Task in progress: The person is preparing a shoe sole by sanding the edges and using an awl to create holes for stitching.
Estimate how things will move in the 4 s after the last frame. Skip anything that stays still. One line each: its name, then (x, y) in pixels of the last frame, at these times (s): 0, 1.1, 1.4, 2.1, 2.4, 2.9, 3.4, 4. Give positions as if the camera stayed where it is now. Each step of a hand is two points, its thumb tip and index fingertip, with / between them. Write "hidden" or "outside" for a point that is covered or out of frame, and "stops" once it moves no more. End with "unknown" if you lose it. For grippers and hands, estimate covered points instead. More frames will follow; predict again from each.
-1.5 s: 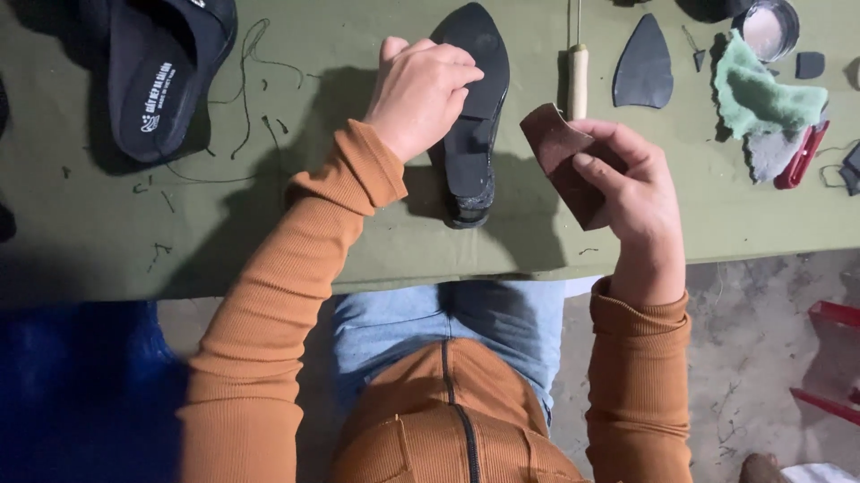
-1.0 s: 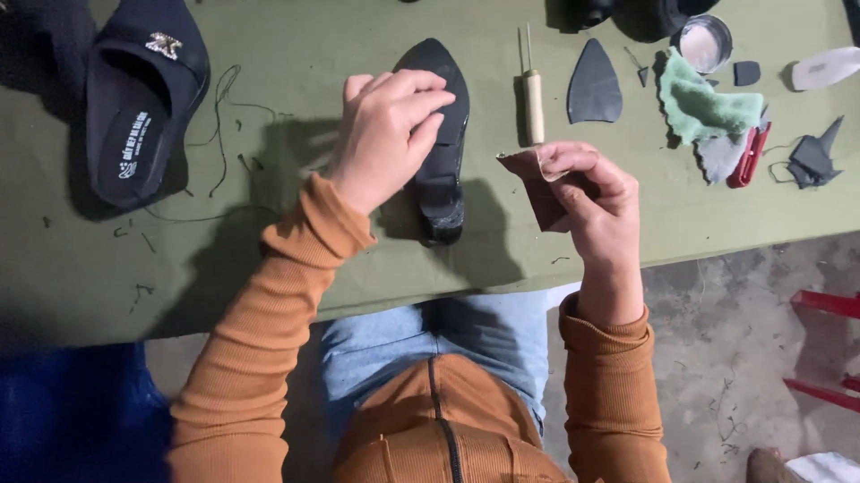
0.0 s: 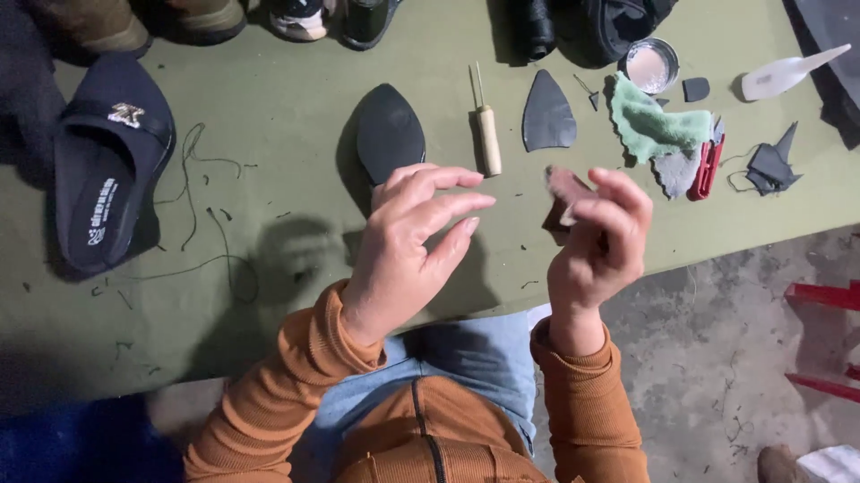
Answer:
reddish-brown sandpaper: (566, 199) (366, 127) (397, 139) (464, 165) (445, 178) (489, 239) (760, 210) (412, 150)
black pointed heeled shoe: (391, 158) (382, 195) (382, 188) (396, 197) (400, 192) (396, 195) (395, 196) (384, 198)
left hand: (470, 211)/(486, 203) (382, 183)/(379, 194) (373, 194)/(385, 187) (363, 138)/(376, 148) (363, 132)/(372, 142) (365, 142)/(383, 130) (355, 148)/(382, 136) (362, 174)/(370, 174)
right hand: (598, 208)/(579, 211) (373, 108)/(339, 112) unknown

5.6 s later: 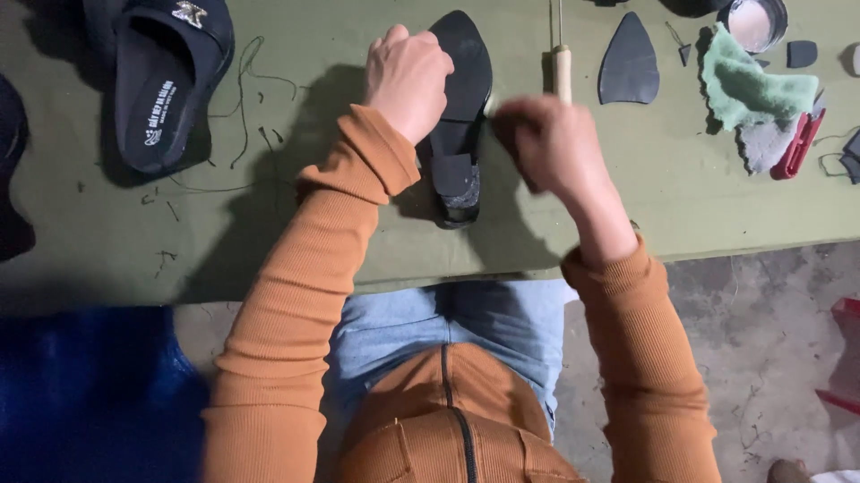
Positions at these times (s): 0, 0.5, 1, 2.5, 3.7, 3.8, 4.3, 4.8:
reddish-brown sandpaper: (511, 134) (554, 129) hidden (552, 125) (668, 127) stops
wooden-handled awl: (562, 64) (562, 64) (562, 64) (562, 64) (562, 64) (562, 64) (560, 58) (585, 90)
black pointed heeled shoe: (457, 127) (453, 128) (422, 143) (458, 126) (455, 118) stops
left hand: (423, 75)/(445, 79) (406, 77)/(414, 68) (331, 49)/(338, 43) (417, 74)/(440, 78) (397, 108)/(408, 81) (386, 124)/(394, 97) (386, 162)/(393, 143) (405, 128)/(415, 105)
right hand: (530, 126)/(496, 118) (577, 120)/(544, 102) (386, 86)/(392, 89) (581, 119)/(553, 106) (695, 119)/(714, 86) (703, 112)/(726, 74) (544, 75)/(578, 33) (569, 91)/(585, 69)

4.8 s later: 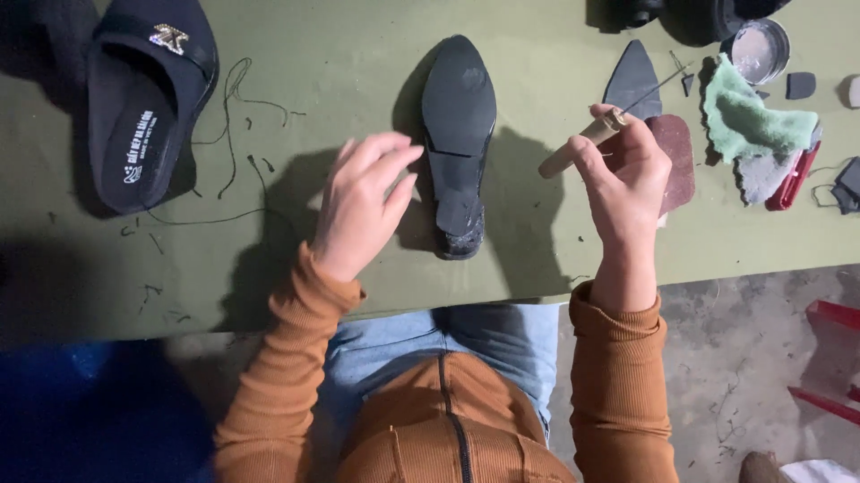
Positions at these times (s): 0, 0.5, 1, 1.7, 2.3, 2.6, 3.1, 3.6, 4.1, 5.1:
wooden-handled awl: (594, 134) (556, 107) (525, 96) (482, 55) (462, 36) (505, 69) (499, 115) (457, 139) (496, 99) (508, 52)
left hand: (407, 170)/(419, 148) (444, 114)/(454, 86) (446, 120)/(447, 99) (438, 119)/(444, 100) (439, 121)/(445, 104) (436, 119)/(447, 107) (441, 118)/(445, 102) (441, 119)/(441, 103) (439, 120)/(443, 111) (440, 146)/(438, 149)
right hand: (578, 136)/(594, 112) (544, 100)/(554, 96) (526, 75)/(517, 81) (527, 38)/(505, 52) (463, 8)/(465, 52) (515, 38)/(528, 28) (494, 103)/(490, 102) (452, 134)/(444, 129) (494, 74)/(492, 76) (512, 27)/(518, 21)

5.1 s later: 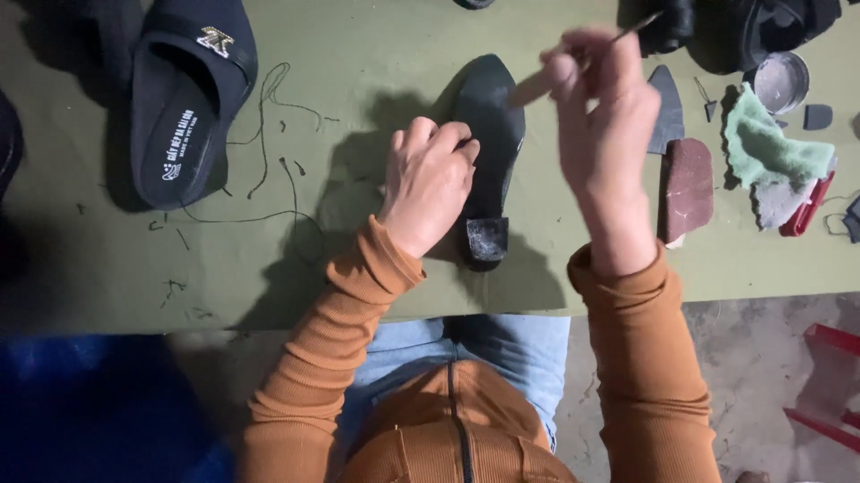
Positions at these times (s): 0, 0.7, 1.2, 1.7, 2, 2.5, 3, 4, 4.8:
wooden-handled awl: (554, 74) (492, 147) (559, 119) (513, 57) (496, 34) (575, 122) (592, 115) hidden (522, 147)
left hand: (471, 158)/(468, 161) (412, 137)/(472, 105) (471, 152)/(475, 133) (477, 135)/(471, 145) (466, 146)/(482, 133) (468, 134)/(465, 151) (478, 149)/(481, 136) (460, 168)/(484, 134) (451, 116)/(483, 130)
right hand: (561, 51)/(568, 46) (481, 137)/(481, 135) (556, 106)/(551, 102) unknown

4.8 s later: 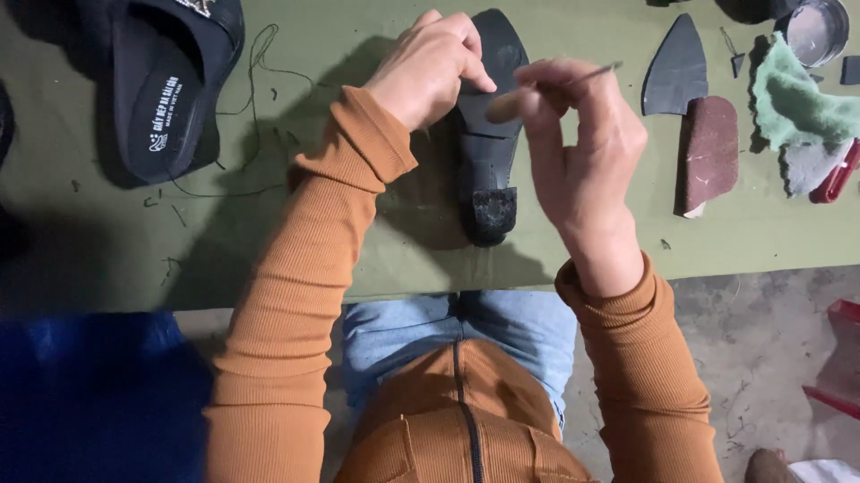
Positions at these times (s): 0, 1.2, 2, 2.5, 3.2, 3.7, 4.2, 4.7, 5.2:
wooden-handled awl: (531, 98) (572, 115) (626, 197) (646, 209) (655, 228) (652, 231) (601, 214) (527, 201) (589, 198)
small black rubber heel piece: hidden hidden (478, 175) (459, 173) (504, 203) (504, 211) (500, 213) stops
left hand: (456, 78)/(490, 93) (463, 95)/(473, 92) (467, 179)/(462, 167) (448, 171)/(451, 152) (496, 215)/(504, 221) (490, 227)/(504, 240) (504, 248)/(503, 244) (505, 264)/(504, 232) (500, 261)/(502, 237)
right hand: (527, 83)/(528, 84) (605, 93)/(597, 86) (653, 186)/(649, 178) (676, 201)/(672, 191) (690, 227)/(685, 211) (687, 232)/(680, 214) (627, 222)/(638, 198) (536, 206)/(540, 187) (590, 201)/(579, 183)

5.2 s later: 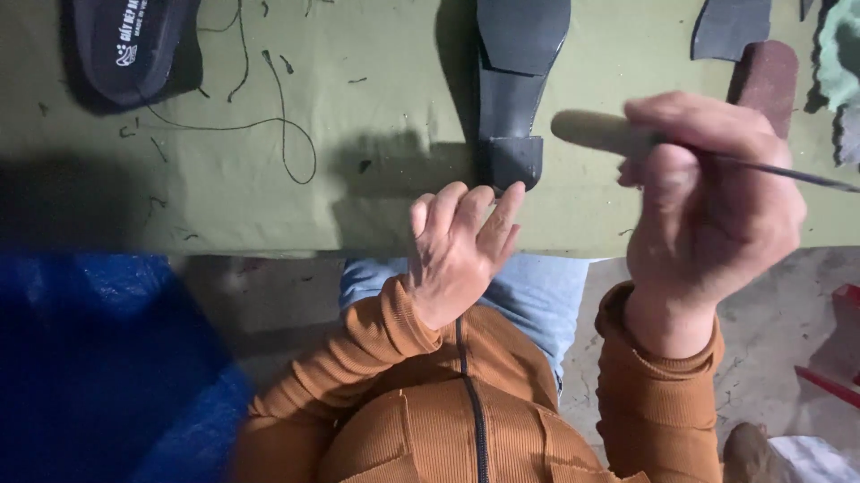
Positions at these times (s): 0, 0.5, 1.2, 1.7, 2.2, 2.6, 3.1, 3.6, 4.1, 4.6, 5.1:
wooden-handled awl: (638, 140) (748, 129) (722, 30) (692, 8) (678, 19) (682, 3) outside outside outside (653, 8) (500, 10)
black pointed rubber sole piece: (523, 24) (523, 24) outside outside outside outside outside outside stops
left hand: (513, 219)/(518, 191) (527, 199)/(525, 165) (501, 64)/(514, 50) outside (515, 70)/(524, 32) (521, 61)/(521, 37) (500, 38)/outside (508, 52)/outside (511, 59)/outside (506, 51)/outside outside
right hand: (641, 143)/(626, 122) (821, 110)/(804, 95) (765, 14)/outside outside (718, 2)/outside outside outside outside outside outside outside

